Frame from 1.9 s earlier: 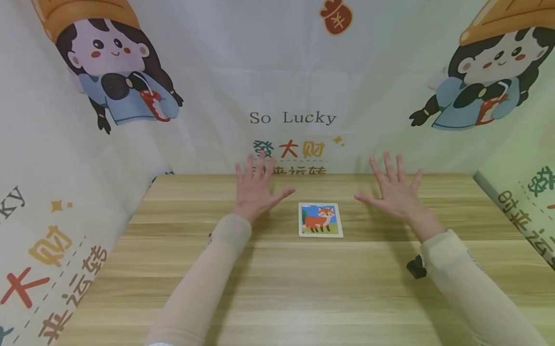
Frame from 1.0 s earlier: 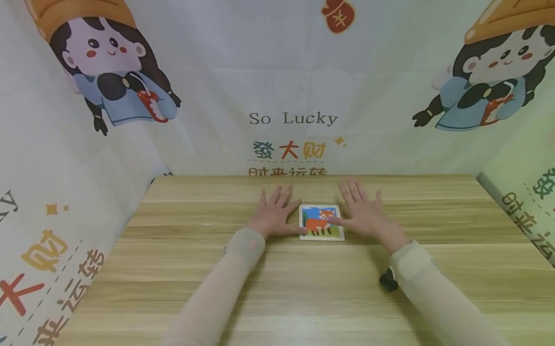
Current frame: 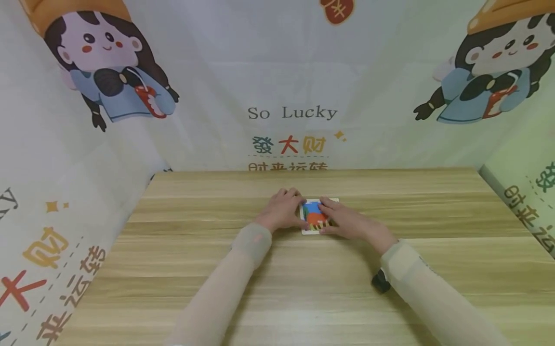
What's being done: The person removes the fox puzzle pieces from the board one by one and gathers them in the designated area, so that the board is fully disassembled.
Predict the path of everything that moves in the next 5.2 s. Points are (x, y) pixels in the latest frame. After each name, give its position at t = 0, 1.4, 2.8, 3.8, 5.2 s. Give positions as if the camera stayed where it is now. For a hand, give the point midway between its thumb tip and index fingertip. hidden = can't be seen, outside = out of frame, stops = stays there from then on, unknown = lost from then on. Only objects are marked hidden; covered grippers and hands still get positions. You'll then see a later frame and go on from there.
left hand: (300, 210) (297, 199) stops

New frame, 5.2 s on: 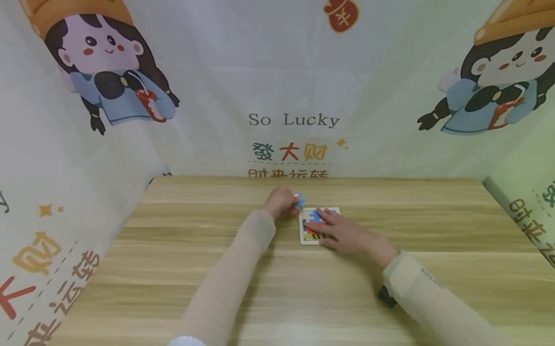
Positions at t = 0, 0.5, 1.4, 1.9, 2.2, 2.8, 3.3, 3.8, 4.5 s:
blue sky and green treetop puzzle piece: hidden (279, 191) (206, 202) (196, 208) stops

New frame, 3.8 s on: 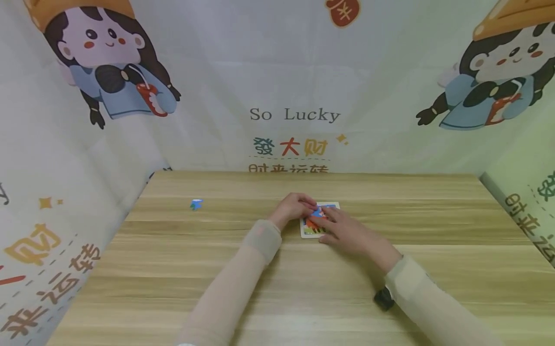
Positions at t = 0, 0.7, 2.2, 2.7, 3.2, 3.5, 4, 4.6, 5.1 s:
blue puzzle piece with fox ear: (317, 210) (317, 210) (319, 211) (301, 196) (247, 195) (222, 201) (219, 202) stops
left hand: (306, 206) (301, 201) (305, 203) (289, 193) (239, 191) (216, 196) (211, 199) (231, 188) (295, 196)

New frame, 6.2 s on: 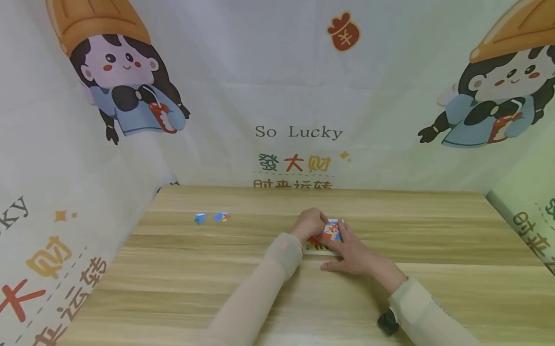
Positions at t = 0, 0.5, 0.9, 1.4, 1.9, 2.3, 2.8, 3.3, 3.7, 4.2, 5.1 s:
fox face corner puzzle piece: (333, 227) (332, 227) (332, 226) (333, 226) (334, 223) (321, 215) (277, 204) (246, 208) (238, 213) stops
left hand: (315, 223) (317, 220) (316, 220) (318, 221) (322, 217) (308, 209) (270, 200) (240, 204) (233, 207) (228, 204) (250, 201)

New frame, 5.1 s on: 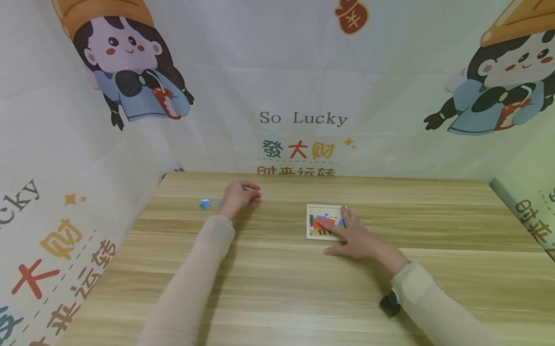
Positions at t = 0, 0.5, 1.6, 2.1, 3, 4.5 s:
left hand: (254, 189) (274, 195) (303, 211) (305, 213) (305, 214) (310, 214)

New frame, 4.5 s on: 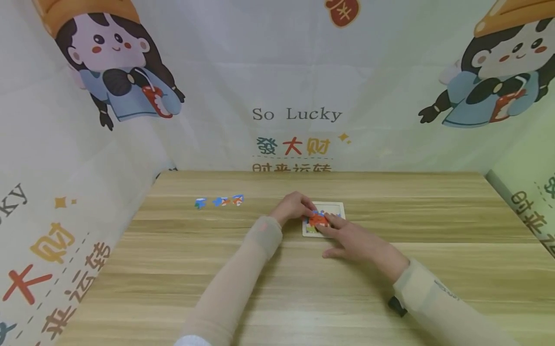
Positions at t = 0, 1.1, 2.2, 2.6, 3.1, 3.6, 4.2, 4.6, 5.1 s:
orange and dark green puzzle piece: (313, 217) (264, 204) (192, 219) stops
left hand: (306, 211) (260, 197) (190, 209) (189, 207) (188, 204) (203, 197) (258, 196) (290, 199) (306, 207)

